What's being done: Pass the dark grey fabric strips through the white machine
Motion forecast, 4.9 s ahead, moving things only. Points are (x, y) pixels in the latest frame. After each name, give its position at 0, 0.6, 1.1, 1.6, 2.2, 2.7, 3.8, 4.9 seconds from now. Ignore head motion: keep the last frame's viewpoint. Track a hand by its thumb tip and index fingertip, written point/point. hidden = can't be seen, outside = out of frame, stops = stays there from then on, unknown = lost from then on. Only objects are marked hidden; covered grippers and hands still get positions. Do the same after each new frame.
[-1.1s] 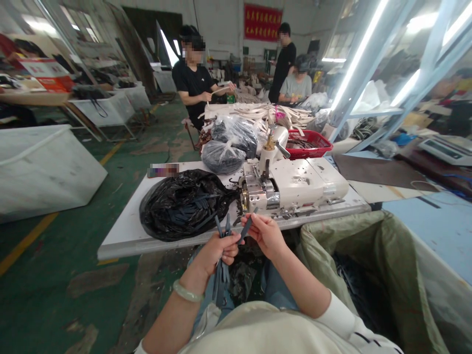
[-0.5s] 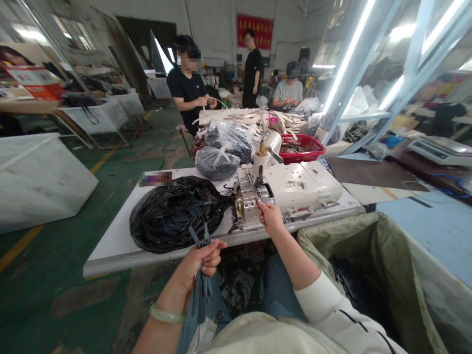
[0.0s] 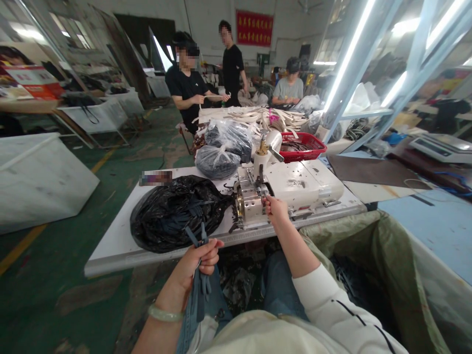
bunch of dark grey fabric strips: (200, 265) (232, 267) (208, 276) (220, 268) (201, 264) (210, 265) (214, 261) (204, 259)
dark grey fabric strip: hidden hidden (244, 240) (245, 236) (259, 198) hidden hidden hidden
dark grey fabric strip: hidden hidden hidden hidden hidden hidden (244, 243) (260, 199)
left hand: (216, 241)/(222, 245) (253, 253)/(256, 257) (230, 251)/(236, 256) (242, 248)/(243, 256) (221, 243)/(222, 249) (232, 245)/(232, 250) (234, 239)/(226, 250) (218, 236)/(213, 251)
right hand: (265, 193)/(266, 200) (292, 234)/(287, 236) (249, 224)/(246, 228) (249, 222)/(245, 228) (258, 194)/(259, 200) unknown

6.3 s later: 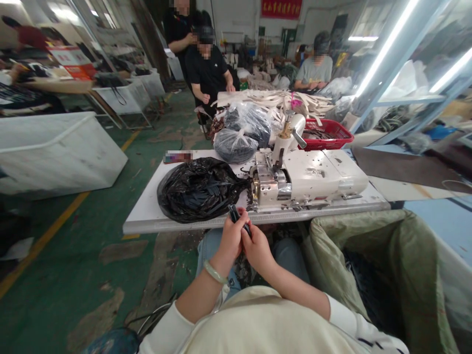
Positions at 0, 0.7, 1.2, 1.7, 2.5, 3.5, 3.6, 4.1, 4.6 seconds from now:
bunch of dark grey fabric strips: (240, 222) (237, 237) (235, 233) (232, 226) (230, 220) (231, 230) (239, 228) (239, 241) (230, 229)
dark grey fabric strip: hidden (254, 220) (263, 214) (258, 233) (266, 206) hidden hidden hidden hidden
left hand: (246, 211)/(243, 212) (251, 222)/(250, 228) (247, 216)/(246, 229) (246, 217)/(242, 226) (244, 212)/(244, 217) (225, 205)/(247, 218) (233, 206)/(254, 222) (251, 230)/(255, 239) (237, 214)/(239, 223)
right hand: (239, 232)/(239, 229) (263, 206)/(262, 216) (277, 212)/(272, 213) (280, 226)/(266, 222) (266, 207)/(267, 214) unknown

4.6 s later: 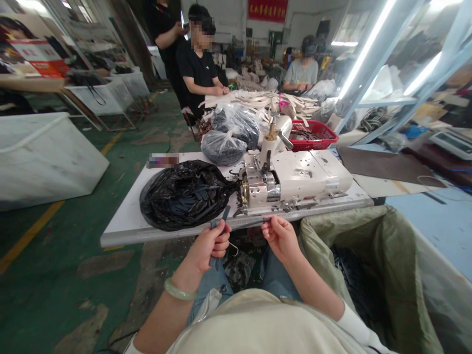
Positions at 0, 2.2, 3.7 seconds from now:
bunch of dark grey fabric strips: (218, 236) (222, 230) (204, 228)

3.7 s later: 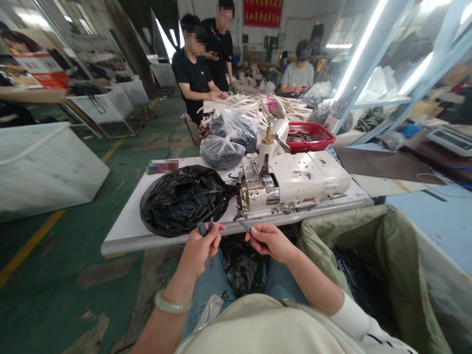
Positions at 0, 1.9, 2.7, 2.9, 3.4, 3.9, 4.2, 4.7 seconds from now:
bunch of dark grey fabric strips: (204, 234) (234, 235) (226, 238) (228, 240) (222, 240) (224, 240) (241, 238) (234, 245)
dark grey fabric strip: hidden hidden (252, 226) (257, 205) (264, 187) hidden hidden hidden
left hand: (221, 223)/(224, 230) (245, 230)/(251, 234) (247, 238)/(242, 238) (245, 234)/(245, 243) (231, 228)/(236, 235) (216, 217)/(236, 224) (231, 214)/(254, 228) (239, 236)/(245, 246)

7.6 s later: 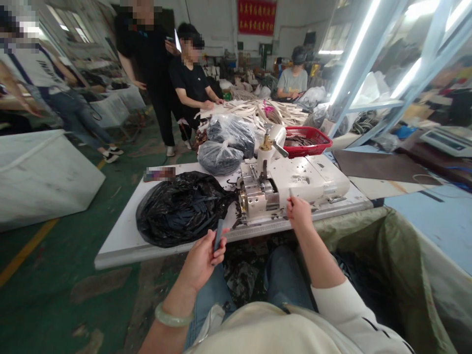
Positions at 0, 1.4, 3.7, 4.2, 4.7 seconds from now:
bunch of dark grey fabric strips: hidden hidden (188, 212) (223, 271) (220, 266)
left hand: (217, 230)/(227, 231) (238, 257)/(244, 258) (197, 203)/(195, 216) (238, 254)/(234, 270) (238, 254)/(239, 260)
right hand: (292, 195)/(291, 201) (248, 262)/(245, 290) (318, 247)/(316, 251) (240, 237)/(233, 236) (249, 232)/(239, 234)

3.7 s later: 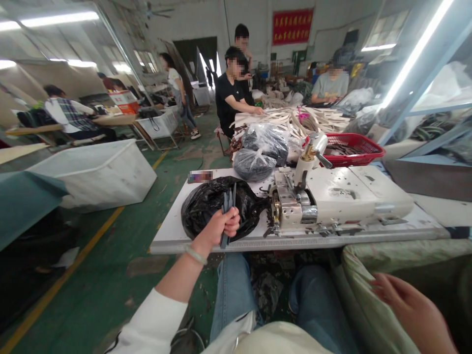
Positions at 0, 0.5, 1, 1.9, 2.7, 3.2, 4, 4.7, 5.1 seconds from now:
bunch of dark grey fabric strips: (228, 214) (262, 280) (259, 274) (243, 270) (255, 264) (260, 270) (264, 272) (249, 265) (251, 262)
dark grey fabric strip: hidden hidden (283, 251) (302, 208) hidden hidden hidden hidden hidden
dark grey fabric strip: hidden hidden hidden hidden hidden (282, 252) (290, 248) (301, 205) (405, 241)
left hand: (237, 207)/(233, 219) (278, 265)/(272, 280) (278, 265)/(277, 272) (247, 246)/(255, 251) (268, 252)/(268, 254) (280, 267)/(277, 269) (288, 266)/(280, 273) (261, 253)/(263, 259) (264, 252)/(266, 259)
right hand: (370, 275)/(365, 280) (281, 248)/(272, 246) (290, 244)/(278, 244) (299, 207)/(300, 212) (426, 262)/(458, 265) (290, 242)/(283, 246) (293, 255)/(284, 248) (301, 201)/(304, 210) (383, 232)/(372, 234)

